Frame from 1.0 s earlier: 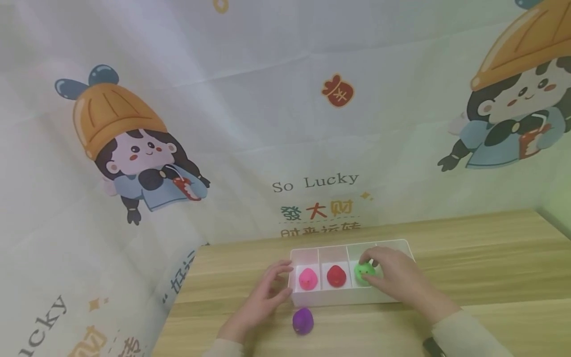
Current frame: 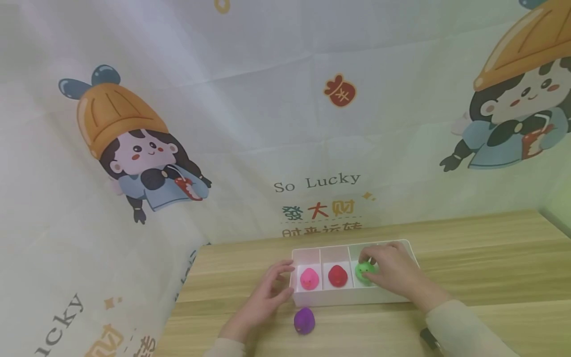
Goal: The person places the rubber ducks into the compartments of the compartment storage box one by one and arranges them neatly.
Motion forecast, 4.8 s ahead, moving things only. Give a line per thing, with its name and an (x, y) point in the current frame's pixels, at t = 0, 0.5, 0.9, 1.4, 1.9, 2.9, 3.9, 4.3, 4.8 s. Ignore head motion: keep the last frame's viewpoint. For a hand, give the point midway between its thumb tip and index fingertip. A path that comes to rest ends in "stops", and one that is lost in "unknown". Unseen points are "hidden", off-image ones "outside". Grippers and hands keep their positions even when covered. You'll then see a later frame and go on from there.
right hand: (349, 263) (349, 263) (349, 263) (350, 265) (346, 262) (331, 267) (308, 293) (301, 299) (298, 306)

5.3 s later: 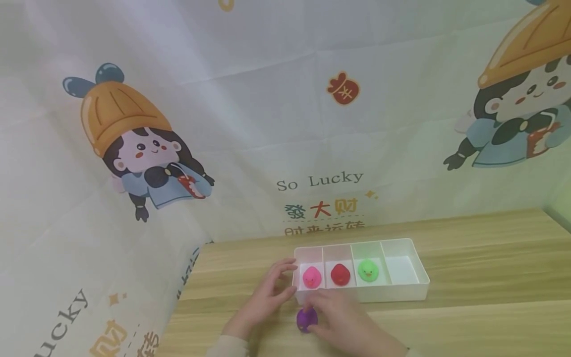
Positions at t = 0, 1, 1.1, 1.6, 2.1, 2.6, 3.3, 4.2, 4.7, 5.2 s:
purple rubber duck: (307, 318) (307, 319) (306, 319) (306, 320) (308, 320) (311, 317) (316, 312) (325, 300) (338, 289) (356, 279)
right hand: (296, 308) (292, 310) (291, 310) (292, 310) (295, 310) (296, 309) (302, 303) (313, 292) (325, 282) (342, 271)

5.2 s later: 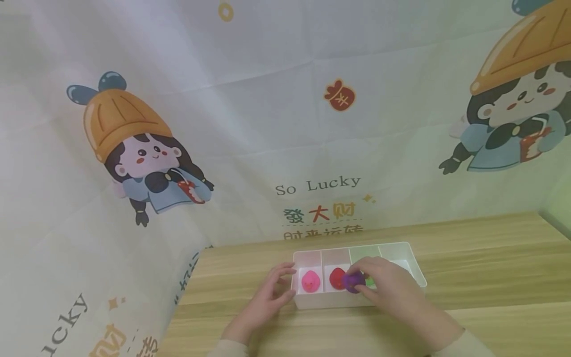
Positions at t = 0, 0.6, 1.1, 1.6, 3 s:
purple rubber duck: (354, 282) (371, 272) (380, 265) (392, 261) (399, 268)
right hand: (341, 274) (356, 266) (366, 260) (375, 255) (382, 262)

